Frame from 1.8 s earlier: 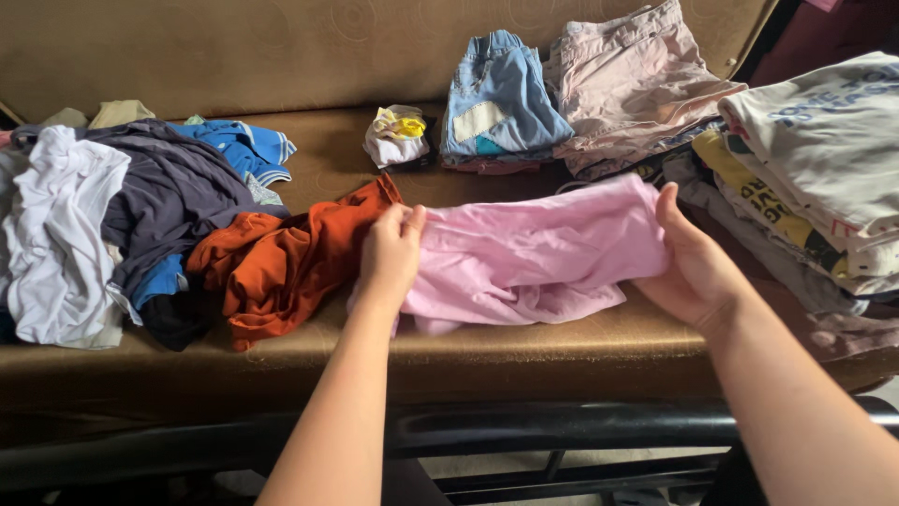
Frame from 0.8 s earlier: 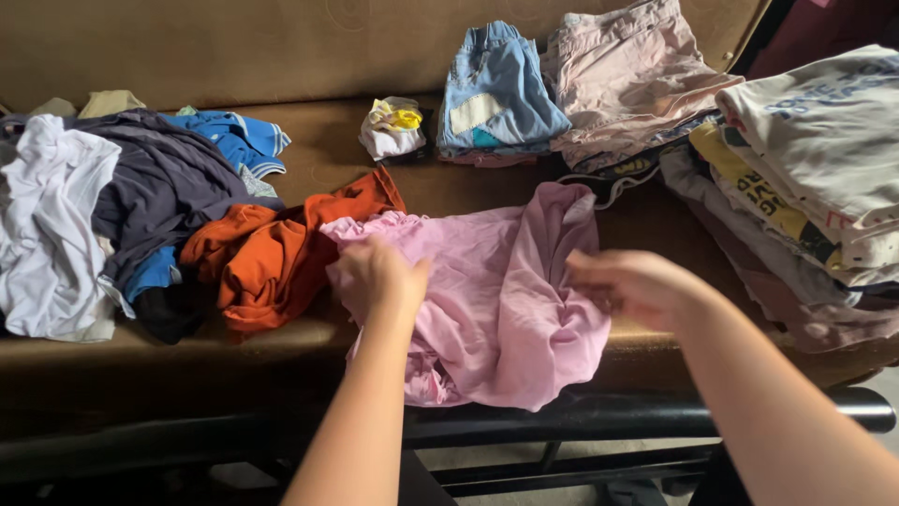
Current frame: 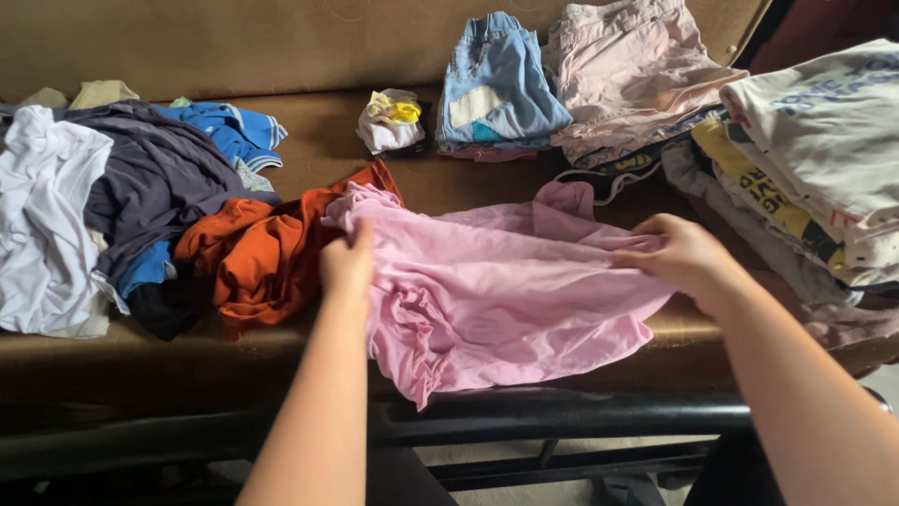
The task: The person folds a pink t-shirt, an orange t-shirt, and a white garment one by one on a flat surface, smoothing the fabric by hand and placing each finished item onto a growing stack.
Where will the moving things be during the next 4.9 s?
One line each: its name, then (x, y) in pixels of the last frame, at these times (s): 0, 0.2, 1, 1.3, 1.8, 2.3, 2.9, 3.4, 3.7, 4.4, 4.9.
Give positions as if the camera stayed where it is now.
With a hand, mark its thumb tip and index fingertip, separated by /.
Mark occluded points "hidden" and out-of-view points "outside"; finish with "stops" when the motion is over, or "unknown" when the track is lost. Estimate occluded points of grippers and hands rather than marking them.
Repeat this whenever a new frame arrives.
pink t-shirt: (499, 295) (521, 300) (532, 288) (532, 307) (475, 323) (500, 308) (513, 298) (497, 298) (487, 311) (502, 286) (501, 307)
left hand: (366, 224)/(371, 245) (491, 271)/(498, 259) (403, 195)/(408, 176) (458, 279)/(440, 284) (380, 175)/(389, 217) (435, 225)/(399, 251) (397, 185)/(432, 159) (393, 188)/(381, 169) (393, 171)/(371, 195) (345, 186)/(341, 161) (339, 189)/(344, 191)
right hand: (616, 259)/(636, 244) (574, 205)/(578, 204) (554, 280)/(562, 291) (599, 179)/(609, 223) (491, 228)/(497, 257) (605, 174)/(603, 170) (678, 154)/(695, 153) (604, 198)/(603, 167) (607, 192)/(573, 164) (628, 169)/(610, 156) (687, 193)/(671, 220)

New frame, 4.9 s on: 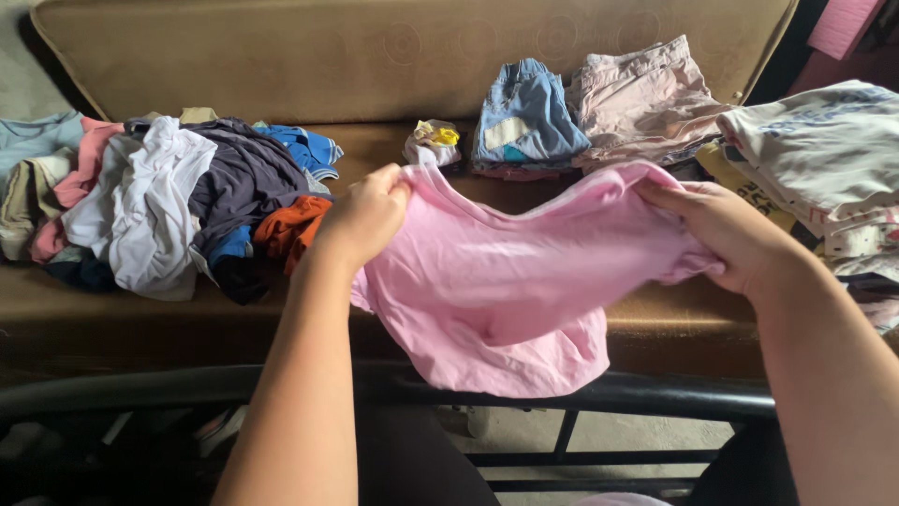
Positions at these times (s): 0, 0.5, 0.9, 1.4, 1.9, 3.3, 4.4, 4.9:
pink t-shirt: (513, 274) (559, 324) (537, 302) (546, 265) (554, 228) (536, 268) (530, 267) (541, 269)
left hand: (393, 182)/(394, 186) (443, 274)/(442, 281) (448, 234)/(473, 247) (406, 181)/(416, 207) (391, 168)/(395, 192) (433, 293)/(410, 307) (442, 212)/(421, 223) (420, 235)/(426, 231)
right hand: (650, 183)/(642, 207) (658, 229)/(630, 233) (655, 191)/(585, 223) (691, 157)/(672, 166) (724, 148)/(701, 162) (636, 276)/(663, 283) (523, 206)/(521, 211) (516, 230)/(496, 234)

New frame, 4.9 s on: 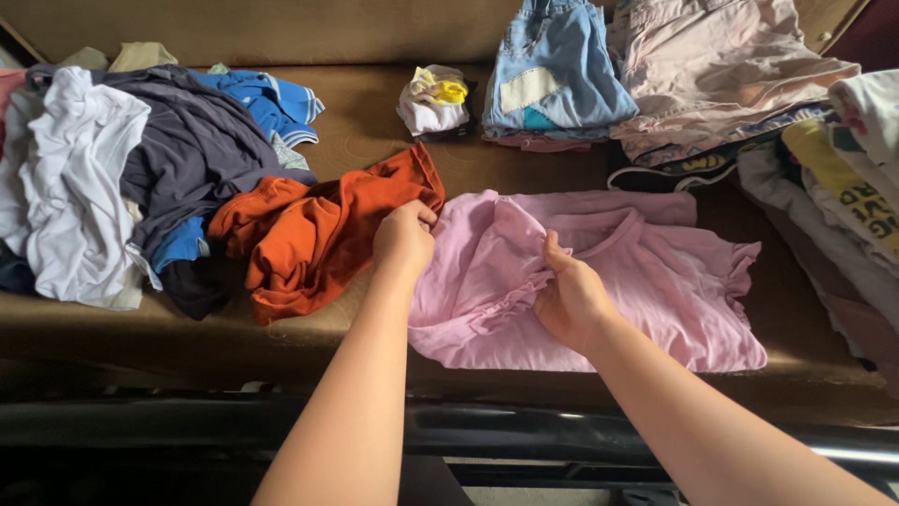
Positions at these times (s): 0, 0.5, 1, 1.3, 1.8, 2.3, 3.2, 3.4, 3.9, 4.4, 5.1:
pink t-shirt: (579, 281) (584, 283) (570, 283) (585, 297) (553, 290) (570, 275) (548, 272) (541, 270) (528, 262) (555, 282) (564, 291)
left hand: (423, 224)/(431, 218) (478, 204)/(481, 210) (436, 196)/(421, 193) (506, 243)/(508, 259) (388, 229)/(411, 229) (403, 219)/(410, 227) (664, 346)/(673, 324) (692, 319)/(714, 295) (647, 221)/(648, 204) (594, 199)/(582, 180) (448, 232)/(429, 219)
right hand: (550, 231)/(523, 233) (548, 238)/(524, 245) (547, 236)/(527, 247) (520, 181)/(487, 194) (651, 253)/(653, 213) (684, 210)/(690, 206) (706, 256)/(729, 261) (730, 260)/(735, 275) (722, 328)/(718, 336) (754, 259)/(759, 257) (644, 214)/(655, 202)

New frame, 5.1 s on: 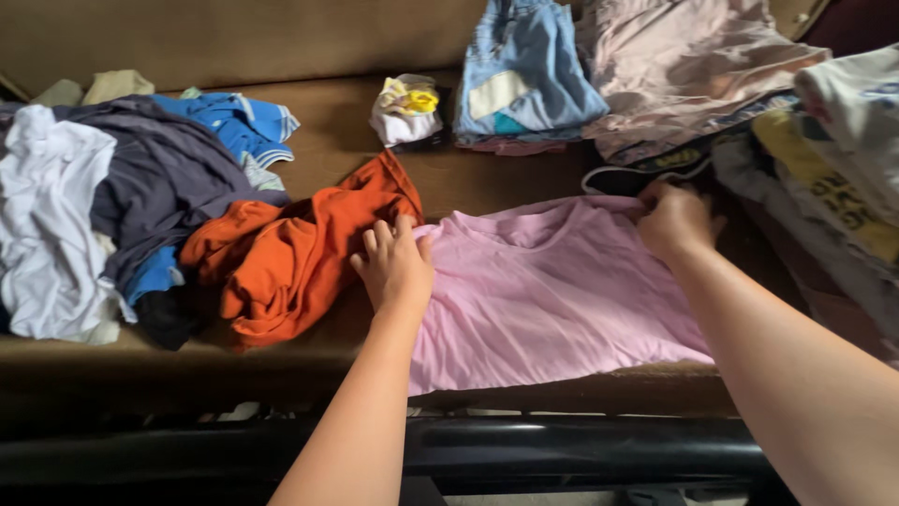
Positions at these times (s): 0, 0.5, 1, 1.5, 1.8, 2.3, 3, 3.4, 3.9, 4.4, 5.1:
pink t-shirt: (551, 292) (532, 267) (536, 269) (530, 262) (531, 255) (537, 274) (454, 249) (420, 273) (442, 279) (449, 295) (450, 289)
left hand: (426, 240)/(407, 227) (474, 196)/(467, 178) (469, 264)/(440, 228) (371, 327)/(362, 338) (357, 318)/(346, 308) (457, 279)/(432, 247) (354, 241)/(388, 265) (364, 299)/(367, 288) (380, 280)/(355, 261) (467, 284)/(439, 237) (413, 322)/(374, 317)
right hand: (628, 212)/(640, 198) (631, 190)/(624, 164) (606, 244)/(603, 211) (695, 285)/(721, 296) (697, 282)/(726, 258) (637, 283)/(666, 248) (427, 282)/(421, 245) (454, 374)/(434, 321) (489, 369)/(480, 353) (477, 267)/(476, 227) (534, 376)/(490, 331)

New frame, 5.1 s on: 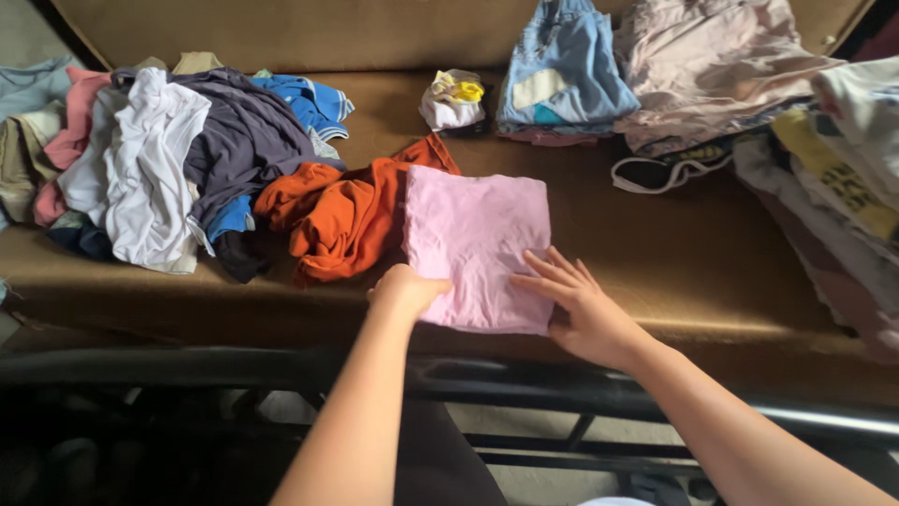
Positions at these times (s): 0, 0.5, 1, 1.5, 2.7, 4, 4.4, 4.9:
pink t-shirt: (478, 250) (562, 284) (565, 306) (573, 309) outside outside outside outside
orange t-shirt: (341, 214) (341, 214) (341, 214) (341, 214) (341, 214) (341, 214) (341, 214) (419, 245)
left hand: (442, 281)/(407, 277) (439, 169)/(464, 193) (566, 264)/(548, 228) (542, 269)/(533, 252) outside/(831, 61) outside (520, 206)/(512, 187) (516, 243)/(513, 262)
right hand: (550, 321)/(514, 280) (634, 180)/(609, 185) (574, 282)/(576, 245) (602, 344)/(614, 332) outside outside (595, 219)/(580, 193) (527, 233)/(508, 247)

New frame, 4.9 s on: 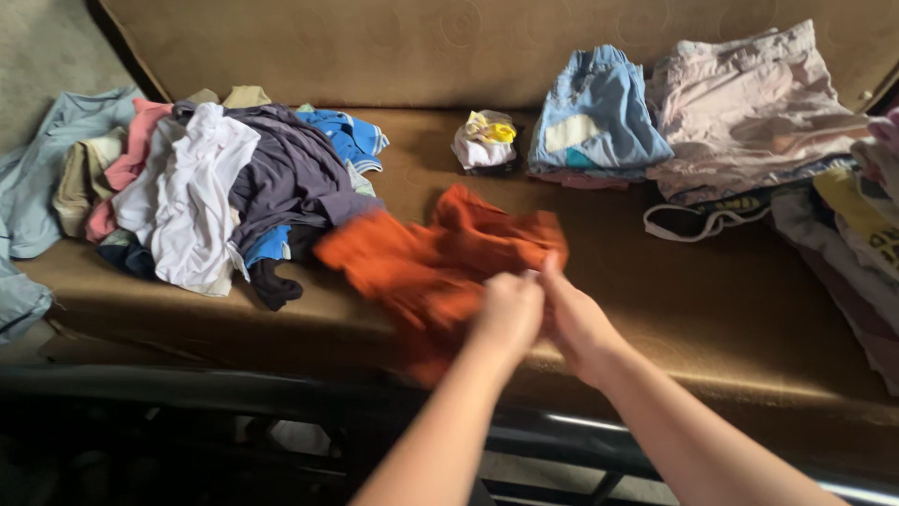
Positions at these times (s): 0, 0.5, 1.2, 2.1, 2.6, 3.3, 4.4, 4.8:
orange t-shirt: (438, 274) (550, 282) (573, 250) (587, 269) (584, 273) (590, 272) (571, 281) (550, 267)
left hand: (531, 280)/(528, 297) (565, 274)/(580, 267) (603, 316)/(600, 283) (613, 309)/(594, 275) (614, 318)/(586, 277) (588, 283)/(583, 292) (504, 237)/(520, 240) (606, 257)/(592, 263)
right hand: (543, 271)/(524, 283) (668, 239)/(612, 231) (645, 245)/(624, 224) (689, 265)/(649, 244) (661, 283)/(628, 270) (638, 281)/(638, 267) (640, 296)/(649, 279) (598, 270)/(593, 258)

